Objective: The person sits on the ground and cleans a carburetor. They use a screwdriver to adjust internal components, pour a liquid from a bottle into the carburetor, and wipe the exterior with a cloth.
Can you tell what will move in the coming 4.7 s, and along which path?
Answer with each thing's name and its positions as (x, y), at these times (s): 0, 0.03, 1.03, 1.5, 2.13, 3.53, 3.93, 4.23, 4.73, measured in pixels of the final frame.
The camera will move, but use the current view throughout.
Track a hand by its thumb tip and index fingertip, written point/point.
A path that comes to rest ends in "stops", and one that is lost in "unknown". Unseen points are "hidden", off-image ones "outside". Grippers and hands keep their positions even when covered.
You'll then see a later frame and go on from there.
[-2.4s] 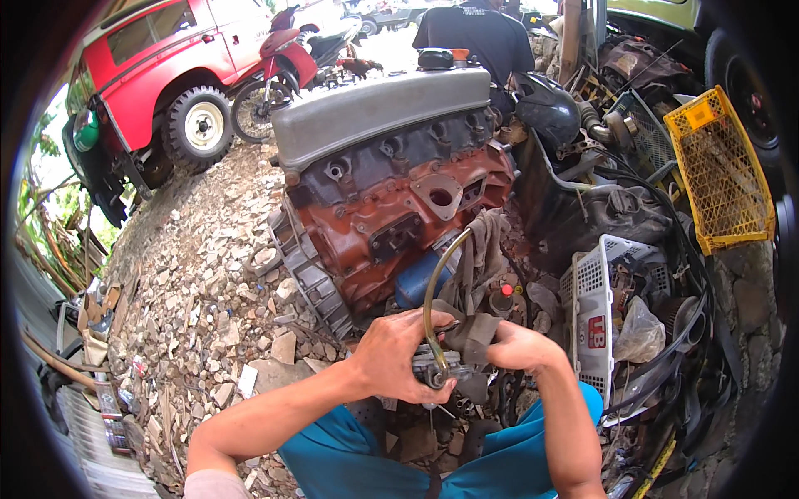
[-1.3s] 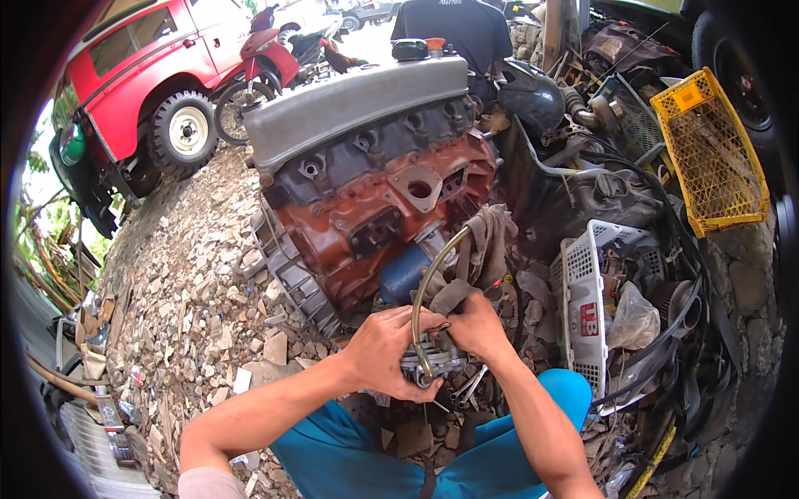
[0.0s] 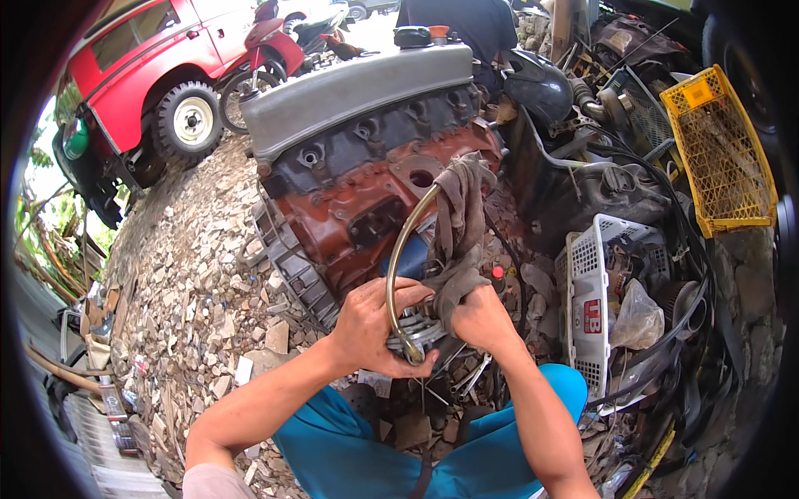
metal carburetor with yellowish hose: (419, 331) (421, 335) (410, 334) (412, 330) (397, 337) (397, 321) (411, 311) (407, 313) (378, 329)
gray-brown cloth rag: (458, 249) (458, 250) (501, 263) (480, 272) (455, 298) (444, 296) (472, 285) (474, 271) (426, 284)
left hand: (434, 351)/(434, 296) (436, 354)/(436, 300) (416, 362)/(412, 266) (417, 358)/(399, 240) (415, 357)/(409, 244) (414, 350)/(403, 239) (426, 328)/(406, 224) (422, 329)/(403, 224) (396, 351)/(376, 241)
right hand: (444, 301)/(436, 290) (445, 299)/(437, 288) (487, 297)/(503, 251) (459, 339)/(461, 290) (422, 357)/(417, 318) (414, 348)/(414, 319) (461, 297)/(459, 276) (468, 289)/(464, 264) (412, 315)/(396, 295)

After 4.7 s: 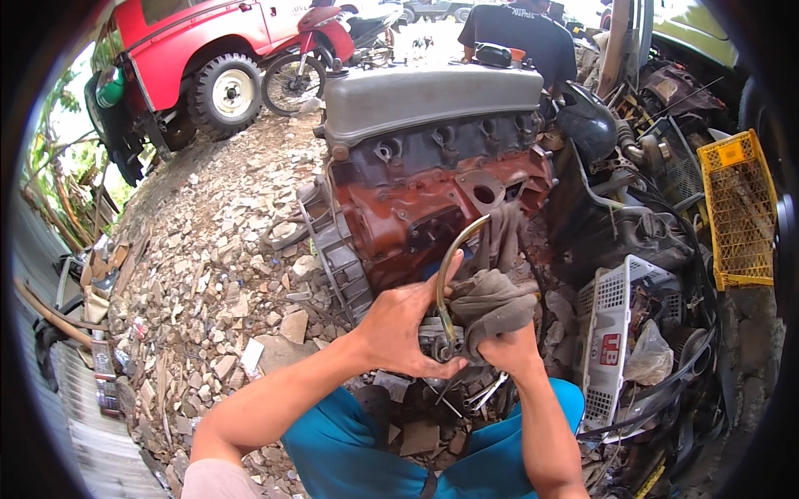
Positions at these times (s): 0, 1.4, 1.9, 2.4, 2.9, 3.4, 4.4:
metal carburetor with yellowish hose: (443, 334) (439, 313) (438, 313) (442, 313) (416, 267) (430, 289) (384, 326)
gray-brown cloth rag: (492, 297) (488, 309) (486, 310) (489, 306) (501, 322) (498, 324) (534, 353)
left hand: (455, 358)/(457, 248) (449, 356)/(442, 257) (446, 355)/(445, 260) (454, 349)/(441, 259) (448, 287)/(397, 237) (443, 326)/(413, 263) (379, 284)/(379, 292)
right hand: (473, 324)/(462, 303) (451, 322)/(455, 284) (440, 330)/(447, 284) (449, 315)/(448, 289) (493, 313)/(491, 300) (453, 331)/(458, 301) (543, 350)/(533, 337)

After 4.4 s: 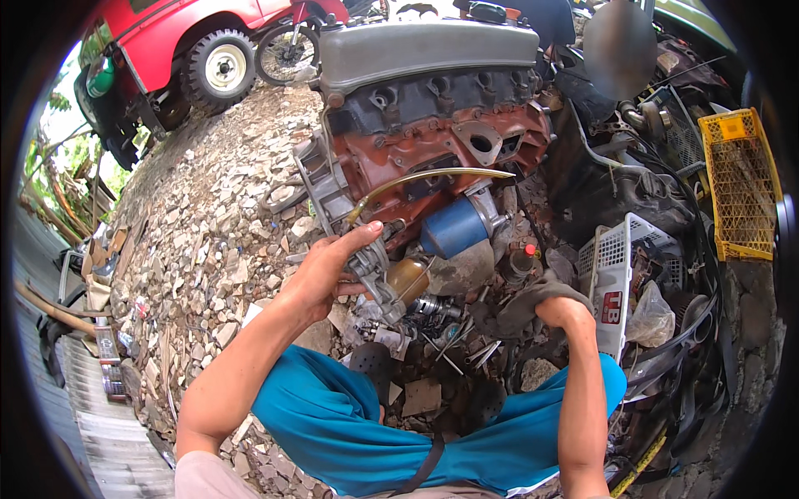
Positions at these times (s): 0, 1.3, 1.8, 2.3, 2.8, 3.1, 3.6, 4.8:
metal carburetor with yellowish hose: (381, 269) (448, 209) (487, 194) (526, 181) (502, 197) (475, 207) (467, 221) (455, 203)
gray-brown cloth rag: (534, 306) (469, 355) stops
left hand: (374, 224)/(376, 238) (489, 238)/(430, 181) (422, 195)/(418, 203) (469, 246)/(436, 185) (494, 260)/(465, 184) (473, 253)/(450, 203) (457, 258)/(449, 213) (440, 231)/(431, 191)
right hand: (543, 304)/(533, 291) (443, 250)/(467, 193) (458, 235)/(492, 178) (520, 180)/(511, 170) (503, 182)/(477, 189) (472, 201)/(453, 211) (461, 216)/(439, 227) (444, 200)/(419, 215)

